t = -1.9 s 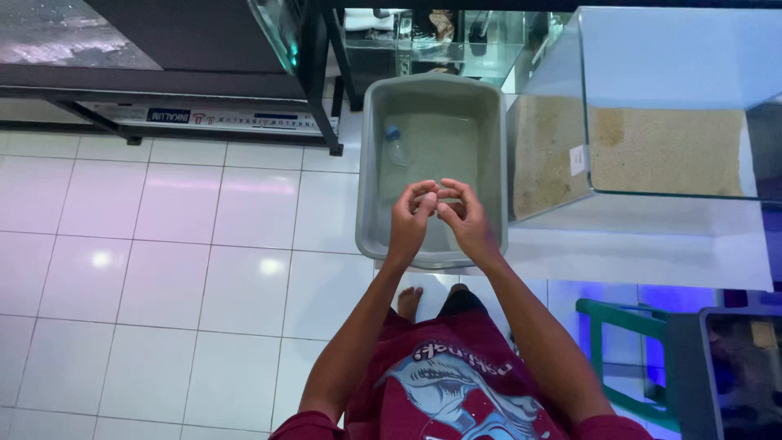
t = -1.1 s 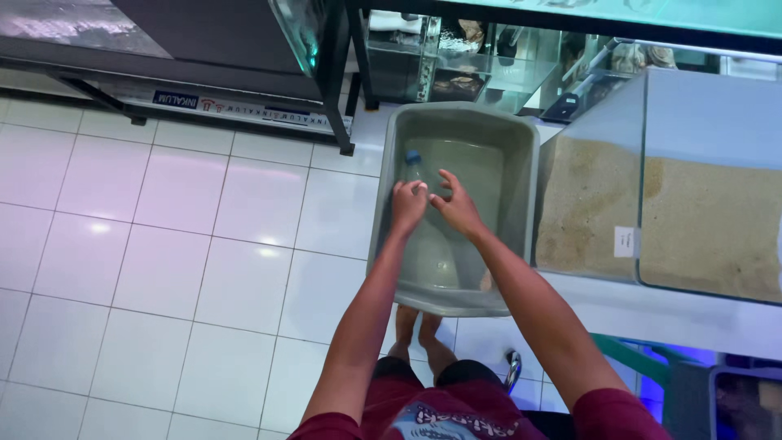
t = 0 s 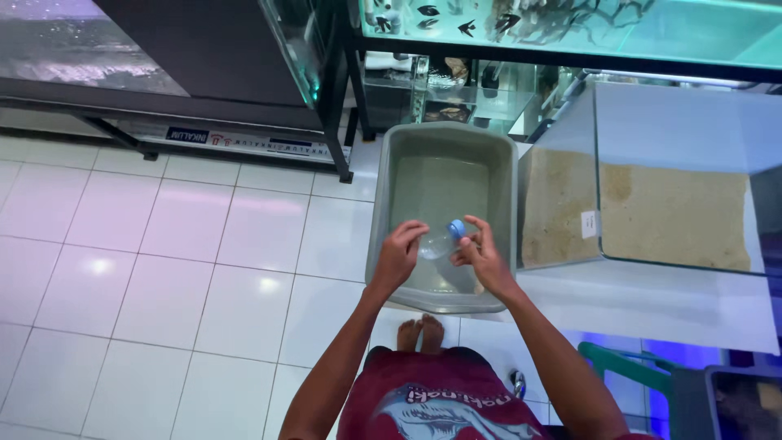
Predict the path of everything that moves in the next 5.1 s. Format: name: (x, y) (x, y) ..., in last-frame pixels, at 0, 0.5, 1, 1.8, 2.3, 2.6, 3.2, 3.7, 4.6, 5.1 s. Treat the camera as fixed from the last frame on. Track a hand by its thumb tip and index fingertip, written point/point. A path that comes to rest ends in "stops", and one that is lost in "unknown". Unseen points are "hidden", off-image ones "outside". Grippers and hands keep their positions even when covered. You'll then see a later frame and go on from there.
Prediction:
clear cut-bottle scoop with blue cap: (441, 240) (462, 248) (534, 247) outside outside (695, 187) (645, 189) (606, 203) (583, 222) (590, 207)
left hand: (418, 237)/(430, 230) (434, 255)/(435, 237) (504, 237)/(500, 220) (760, 231)/(726, 191) (671, 187)/(687, 157) (641, 170)/(651, 137) (650, 163)/(649, 134) (612, 160)/(596, 140) (523, 223)/(514, 206) (522, 207)/(515, 195)
right hand: (466, 237)/(469, 217) (475, 262)/(484, 256) (530, 268)/(523, 257) (779, 270)/(759, 237) (776, 210)/(761, 183) (686, 200)/(678, 181) (642, 200)/(635, 187) (604, 214)/(602, 198) (579, 229)/(591, 221) (590, 213)/(592, 204)

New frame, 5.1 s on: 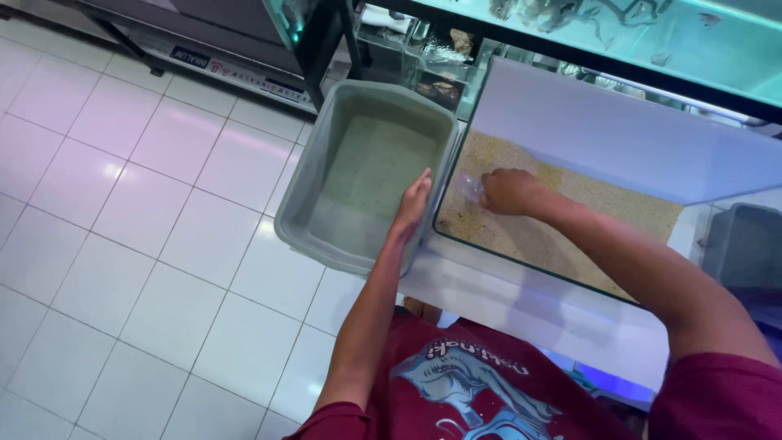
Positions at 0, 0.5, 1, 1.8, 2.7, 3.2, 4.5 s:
clear cut-bottle scoop with blue cap: (472, 188) (510, 156) (477, 212) (522, 180) (373, 136) (372, 125) (475, 228)
left hand: (428, 179)/(432, 168) (485, 131)/(490, 106) (481, 160)/(507, 146) (483, 126)/(499, 114) (321, 129)/(342, 118) (328, 120)/(345, 105) (503, 102)/(509, 90)
right hand: (481, 198)/(493, 191) (525, 168)/(532, 154) (479, 216)/(480, 207) (555, 175)/(532, 186) (400, 138)/(398, 129) (401, 128)/(390, 117) (486, 240)/(486, 229)

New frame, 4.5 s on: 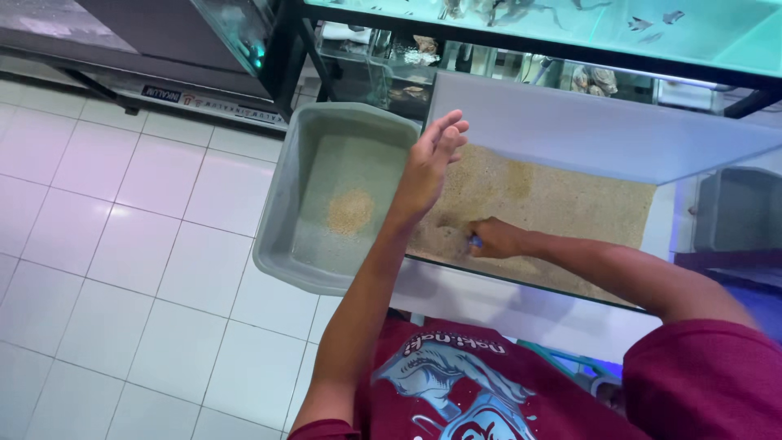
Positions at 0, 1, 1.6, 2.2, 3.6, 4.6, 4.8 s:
clear cut-bottle scoop with blue cap: (456, 240) (455, 147) (334, 165) (332, 158) (449, 181) (480, 159) (442, 143)
left hand: (453, 128)/(460, 112) (399, 113)/(442, 102) (278, 163)/(299, 148) (292, 179)/(293, 170) (432, 106)/(444, 91) (417, 105)/(453, 101) (393, 110)/(438, 103)
right hand: (468, 250)/(467, 239) (494, 132)/(472, 144) (338, 162)/(349, 150) (355, 175)/(337, 152) (455, 196)/(451, 177) (517, 156)/(492, 158) (482, 133)/(460, 138)

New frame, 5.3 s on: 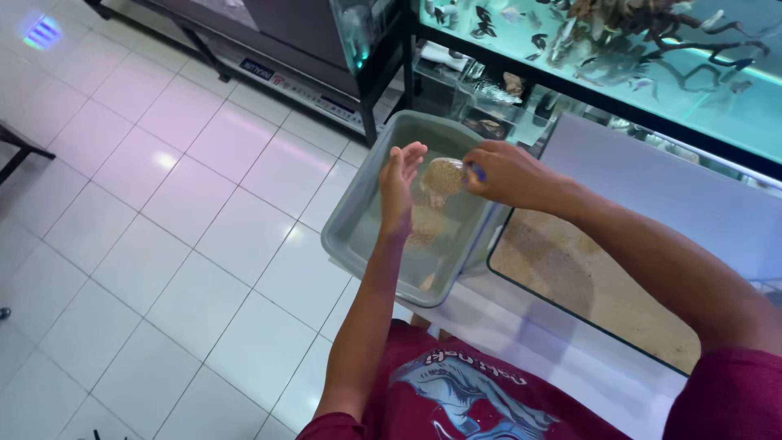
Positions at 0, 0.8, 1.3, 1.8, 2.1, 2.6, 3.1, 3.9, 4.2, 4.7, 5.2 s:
clear cut-bottle scoop with blue cap: (448, 175) (481, 159) (611, 196) (584, 208) (529, 234) (515, 257) (568, 211) (546, 189) (483, 162) (434, 177) (543, 157)
left hand: (393, 146)/(419, 141) (428, 147)/(445, 130) (589, 155)/(597, 154) (588, 164)/(585, 154) (581, 165)/(583, 152) (576, 162)/(583, 153) (544, 143)/(573, 141) (502, 131)/(533, 131) (441, 135)/(462, 130) (400, 164)/(396, 154) (500, 132)/(514, 116)
right hand: (460, 176)/(465, 167) (508, 177)/(498, 148) (649, 210)/(633, 197) (590, 225)/(597, 206) (531, 246)/(531, 234) (535, 259)/(527, 260) (610, 200)/(582, 200) (588, 174)/(556, 180) (506, 153)/(496, 147) (453, 200)/(439, 178) (561, 187)/(568, 153)

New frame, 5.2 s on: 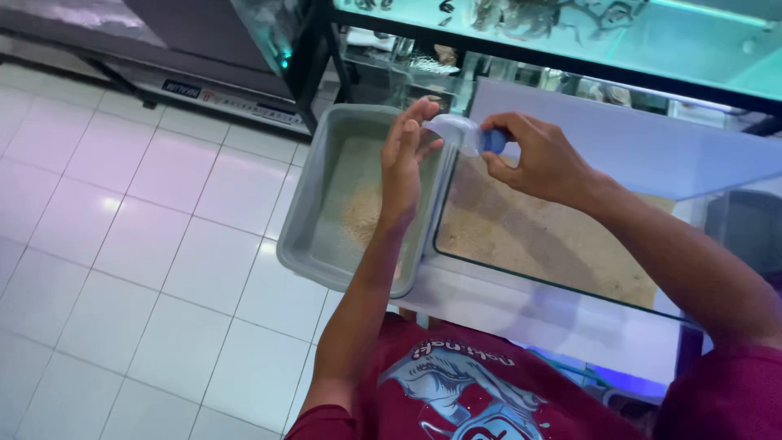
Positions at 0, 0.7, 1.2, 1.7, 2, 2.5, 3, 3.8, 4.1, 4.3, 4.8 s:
clear cut-bottle scoop with blue cap: (462, 133) (495, 160) (476, 194) (462, 237) (487, 212) (519, 152) (408, 141) (395, 136) (474, 127) (538, 137) (492, 214)
left hand: (409, 119)/(423, 99) (491, 102)/(504, 92) (491, 104)/(503, 94) (487, 106)/(502, 98) (488, 104)/(507, 99) (472, 104)/(510, 107) (346, 122)/(378, 105) (356, 140)/(357, 127) (432, 108)/(441, 94) (522, 110)/(527, 99) (521, 122)/(524, 116)
right hand: (485, 160)/(484, 125) (510, 175)/(510, 155) (478, 209)/(475, 186) (478, 235)/(475, 237) (508, 210)/(495, 219) (551, 159)/(528, 166) (437, 137)/(423, 142) (422, 148)/(404, 118) (501, 146)/(488, 115) (560, 157)/(555, 128) (505, 226)/(501, 213)

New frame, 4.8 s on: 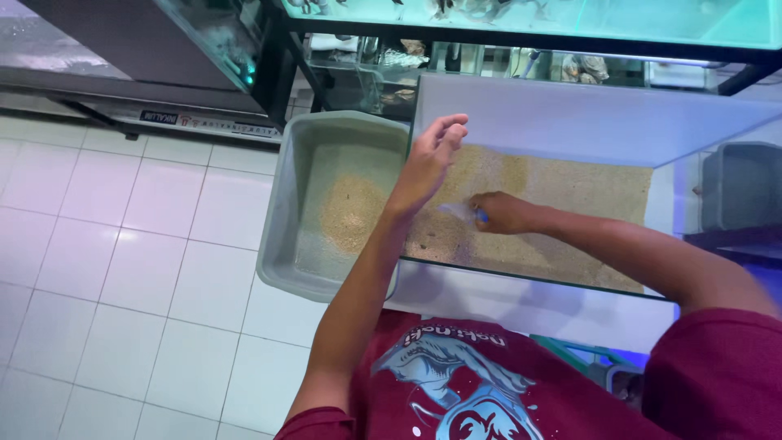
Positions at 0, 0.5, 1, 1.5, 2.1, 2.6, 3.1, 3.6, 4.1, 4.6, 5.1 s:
clear cut-bottle scoop with blue cap: (463, 211) (431, 246) (474, 206) (427, 142) (319, 174) (332, 160) (497, 131) (478, 205) (444, 249) (477, 196) (404, 144)
left hand: (461, 126)/(467, 118) (456, 128)/(463, 115) (447, 125)/(468, 121) (363, 119)/(408, 108) (272, 179)/(270, 167) (297, 164)/(307, 151) (457, 121)/(469, 112) (477, 138)/(478, 126) (471, 137)/(472, 123) (435, 113)/(463, 114) (338, 124)/(378, 109)
right hand: (477, 223)/(472, 209) (444, 242)/(444, 247) (501, 197)/(482, 210) (460, 140)/(438, 151) (331, 182)/(335, 162) (356, 166)/(338, 143) (532, 120)/(512, 122) (491, 214)/(485, 200) (465, 237)/(457, 243) (502, 188)/(488, 203) (433, 136)/(416, 152)

